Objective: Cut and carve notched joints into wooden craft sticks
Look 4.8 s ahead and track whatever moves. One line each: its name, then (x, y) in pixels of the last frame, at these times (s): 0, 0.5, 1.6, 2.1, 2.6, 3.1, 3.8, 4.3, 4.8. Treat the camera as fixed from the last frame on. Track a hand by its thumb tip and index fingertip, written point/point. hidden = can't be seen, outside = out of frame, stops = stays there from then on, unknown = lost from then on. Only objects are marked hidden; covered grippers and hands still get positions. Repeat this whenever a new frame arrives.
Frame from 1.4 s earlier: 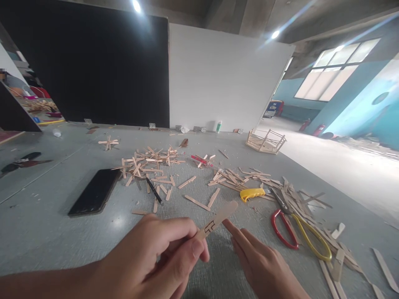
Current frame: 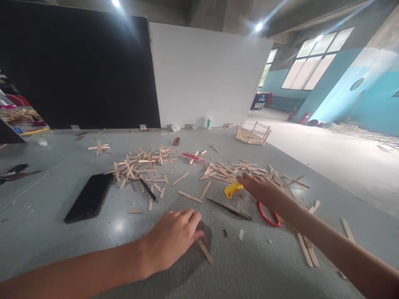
marked wooden craft stick: (204, 250) (200, 241) stops
yellow and black utility knife: (236, 189) (252, 189) (239, 234) (239, 235) (239, 245) (238, 245) (243, 244) (239, 238) (239, 238)
left hand: (198, 234)/(195, 233) (187, 266)/(202, 247) (195, 277)/(215, 249) (197, 279)/(215, 251) (197, 281)/(214, 243) (204, 287)/(212, 239) stops
right hand: (249, 184)/(240, 183) (232, 185)/(222, 200) (206, 231)/(209, 236) (207, 232)/(209, 237) (202, 229)/(211, 243) (203, 227)/(215, 242) stops

